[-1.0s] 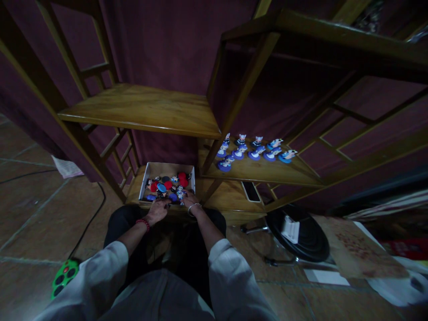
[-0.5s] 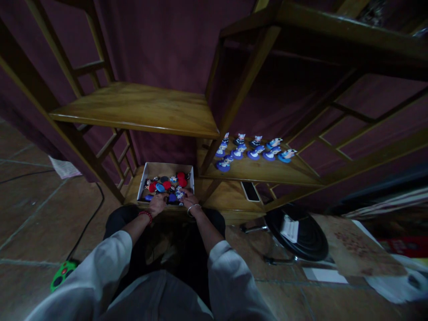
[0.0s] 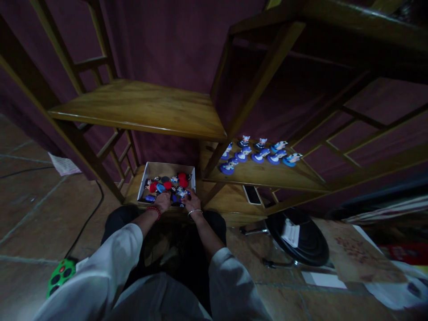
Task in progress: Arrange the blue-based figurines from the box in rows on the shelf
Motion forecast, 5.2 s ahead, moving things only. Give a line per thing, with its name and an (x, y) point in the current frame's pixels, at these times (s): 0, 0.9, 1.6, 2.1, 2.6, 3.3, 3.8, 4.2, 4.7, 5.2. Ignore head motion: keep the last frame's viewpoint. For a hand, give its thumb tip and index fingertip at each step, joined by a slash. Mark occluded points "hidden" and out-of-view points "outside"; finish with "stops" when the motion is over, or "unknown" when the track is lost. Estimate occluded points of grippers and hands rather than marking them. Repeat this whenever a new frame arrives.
left hand: (171, 202)/(171, 197) (172, 202)/(170, 197) (174, 200)/(176, 194) (175, 201)/(177, 191) (177, 199)/(176, 187) (175, 199)/(176, 186) (176, 200)/(177, 187) stops

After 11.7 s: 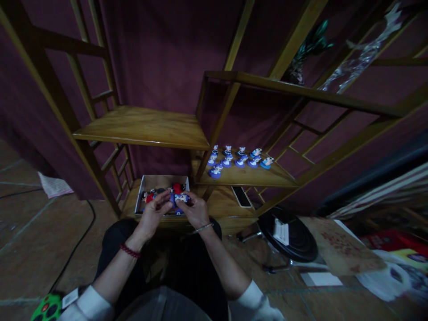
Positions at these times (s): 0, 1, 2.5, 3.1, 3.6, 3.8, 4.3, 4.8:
white figurine with blue base: (180, 199) (181, 198) (176, 195) (174, 194) (176, 196) (176, 195) (180, 193) (188, 193)
left hand: (173, 203)/(172, 192) (176, 207)/(173, 196) (171, 203)/(169, 192) (169, 201)/(168, 191) (169, 200)/(168, 196) (173, 203)/(171, 193) (178, 200)/(175, 192) (186, 200)/(184, 192)
right hand: (178, 200)/(179, 194) (179, 198)/(179, 194) (176, 198)/(176, 190) (175, 199)/(176, 189) (178, 199)/(180, 188) (179, 199)/(179, 189) (182, 200)/(182, 190) (190, 201)/(189, 192)

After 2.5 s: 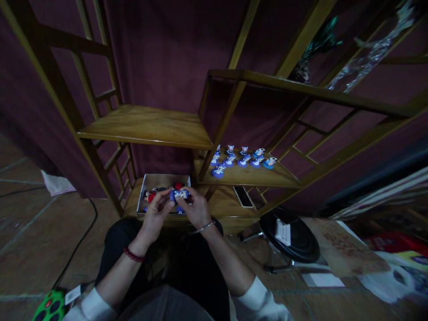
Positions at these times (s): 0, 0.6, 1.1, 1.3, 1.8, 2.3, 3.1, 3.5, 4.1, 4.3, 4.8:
white figurine with blue base: (179, 194) (177, 194) (179, 195) (179, 194) (183, 193) (190, 193) (223, 195) (237, 192) (245, 187) (246, 186) (248, 181)
left hand: (174, 203)/(172, 191) (172, 200)/(171, 191) (172, 200)/(171, 195) (176, 202)/(174, 192) (181, 200)/(178, 191) (189, 199)/(187, 192) (221, 202)/(219, 192) (231, 198)/(231, 190) (236, 194)/(239, 187) (236, 192)/(240, 185) (240, 190)/(243, 181)
right hand: (179, 197)/(179, 190) (178, 198)/(179, 189) (181, 198)/(182, 188) (182, 198)/(182, 188) (185, 199)/(185, 190) (193, 201)/(192, 191) (220, 206)/(221, 193) (234, 201)/(235, 189) (243, 197)/(243, 187) (244, 195)/(244, 186) (245, 189)/(246, 182)

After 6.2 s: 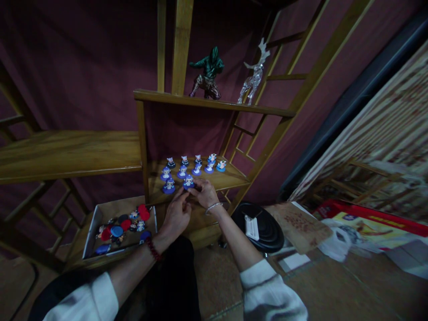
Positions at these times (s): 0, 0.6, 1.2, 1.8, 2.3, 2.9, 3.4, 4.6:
left hand: (188, 204)/(191, 192) (187, 204)/(191, 191) (187, 204)/(189, 189) (186, 204)/(190, 189) (185, 204)/(188, 190) (185, 204)/(189, 190) (186, 206)/(189, 190) (181, 218)/(189, 204)
right hand: (189, 189)/(188, 183) (189, 190)/(188, 183) (189, 190)/(189, 184) (189, 189)/(189, 184) (189, 189)/(189, 187) (190, 189)/(191, 186) (190, 189)/(190, 185) (189, 204)/(186, 200)

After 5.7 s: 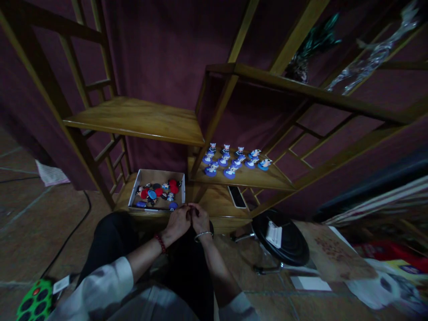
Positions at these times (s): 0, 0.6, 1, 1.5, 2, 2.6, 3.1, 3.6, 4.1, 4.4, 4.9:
left hand: (187, 213)/(194, 211) (173, 220)/(179, 209) (166, 217)/(170, 209) (159, 214)/(163, 210) (158, 215)/(158, 207) (157, 218)/(158, 205) (156, 218)/(158, 206) (155, 219)/(157, 207) (156, 213)/(160, 208) (154, 210)/(161, 205) (158, 205)/(161, 204)
right hand: (193, 209)/(187, 205) (180, 209)/(174, 206) (177, 208)/(172, 206) (173, 207)/(170, 206) (169, 205)/(170, 209) (169, 203)/(169, 207) (172, 202)/(169, 203) (172, 202)/(168, 201) stops

